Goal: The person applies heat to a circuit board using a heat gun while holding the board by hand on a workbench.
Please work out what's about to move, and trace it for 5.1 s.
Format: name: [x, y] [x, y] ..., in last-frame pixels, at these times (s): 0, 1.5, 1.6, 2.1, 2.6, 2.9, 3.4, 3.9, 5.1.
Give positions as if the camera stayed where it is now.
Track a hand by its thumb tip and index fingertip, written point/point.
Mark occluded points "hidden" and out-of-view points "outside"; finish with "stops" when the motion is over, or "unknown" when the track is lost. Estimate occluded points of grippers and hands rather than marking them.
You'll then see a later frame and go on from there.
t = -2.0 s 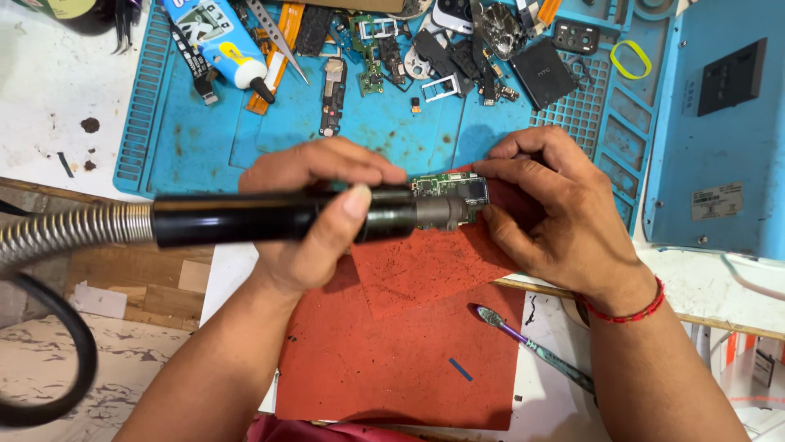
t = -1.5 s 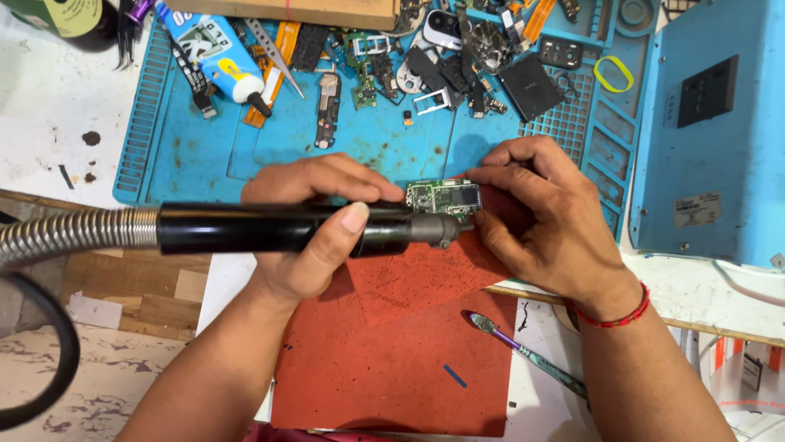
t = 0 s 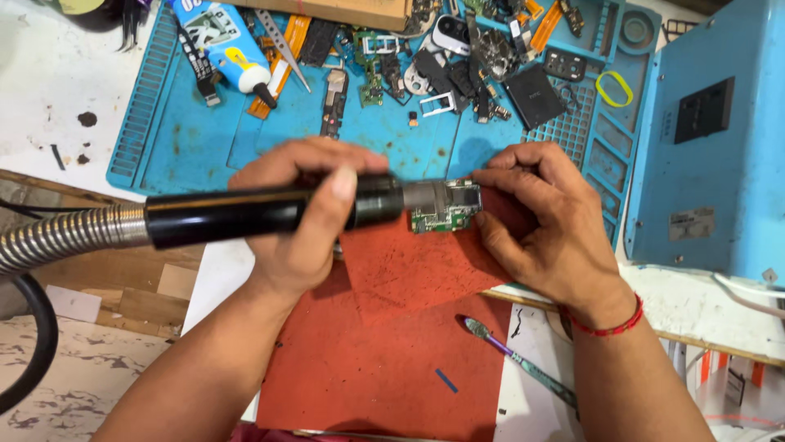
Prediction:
black heat gun with metal nozzle: [264, 211] [248, 189] [299, 201] [272, 208] [270, 212] [275, 200] [282, 204] [288, 216] [279, 209]
left hand: [351, 184]/[358, 183] [301, 168]/[317, 170] [307, 182]/[322, 182] [327, 180]/[337, 182] [355, 185]/[367, 183] [354, 173]/[364, 179] [362, 179]/[370, 178] [370, 188]/[381, 185] [366, 182]/[377, 180]
right hand: [487, 217]/[479, 176] [530, 420]/[515, 380] [530, 417]/[511, 378] [497, 365]/[475, 340] [499, 230]/[489, 172] [494, 229]/[479, 183] [491, 226]/[484, 178] [490, 222]/[491, 177] [490, 220]/[492, 176]

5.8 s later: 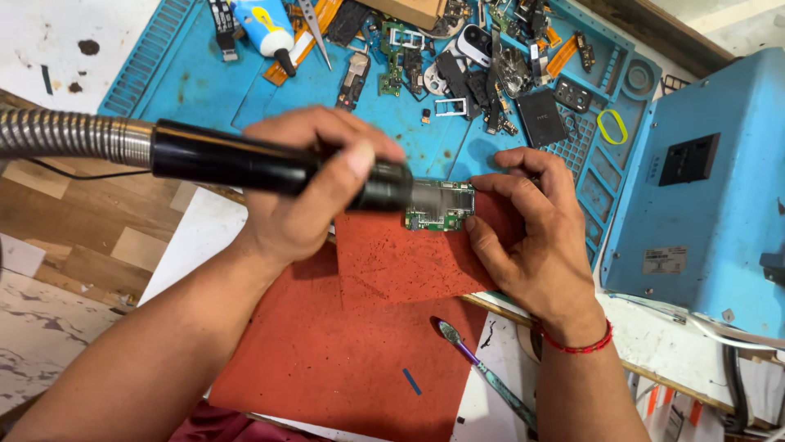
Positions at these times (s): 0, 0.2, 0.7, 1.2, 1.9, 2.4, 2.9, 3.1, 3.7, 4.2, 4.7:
black heat gun with metal nozzle: [270, 167] [283, 176] [285, 172] [280, 173] [282, 173] [280, 171] [277, 162] [280, 177] [289, 176] [290, 182] [283, 173]
left hand: [367, 156]/[372, 164] [374, 156]/[379, 160] [374, 159]/[379, 158] [373, 161]/[375, 165] [376, 160]/[379, 168] [375, 160]/[379, 168] [373, 154]/[375, 163] [377, 169]/[383, 166] [376, 163]/[380, 167] [380, 169]/[383, 170] [370, 159]/[376, 162]

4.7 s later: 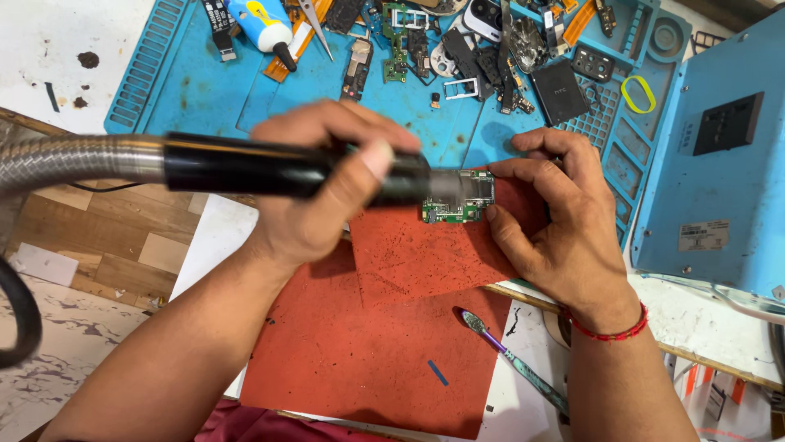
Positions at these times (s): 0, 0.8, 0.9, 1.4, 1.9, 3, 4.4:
black heat gun with metal nozzle: [285, 171] [285, 176] [282, 172] [290, 192] [285, 194] [287, 182] [292, 194]
left hand: [373, 150]/[382, 152] [377, 151]/[379, 149] [380, 150]/[382, 147] [381, 166]/[379, 164] [378, 171]/[380, 170] [377, 155]/[381, 160] [378, 167]/[381, 165]

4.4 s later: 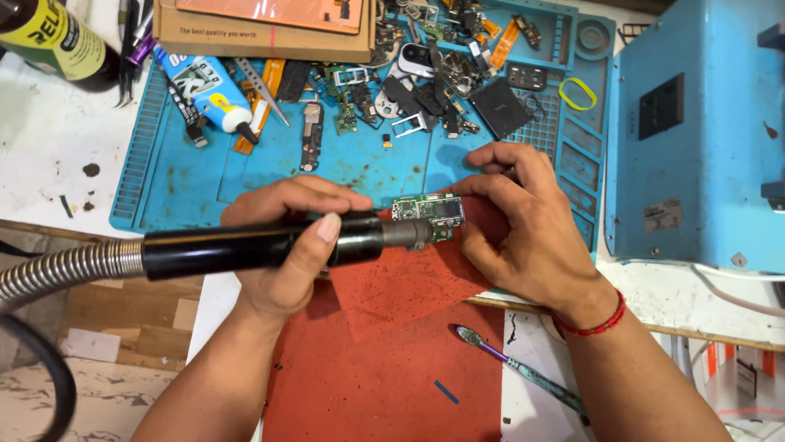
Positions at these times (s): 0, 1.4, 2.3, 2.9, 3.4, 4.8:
black heat gun with metal nozzle: [255, 247] [267, 253] [247, 225] [267, 242] [252, 240] [247, 245]
left hand: [326, 209]/[333, 205] [338, 220]/[343, 213] [322, 191]/[330, 195] [337, 208]/[343, 208] [325, 204]/[335, 198] [323, 208]/[333, 203]
right hand: [472, 227]/[459, 191] [462, 235]/[452, 193] [463, 229]/[451, 193] [460, 227]/[448, 192] [464, 227]/[453, 188] [460, 237]/[444, 195]

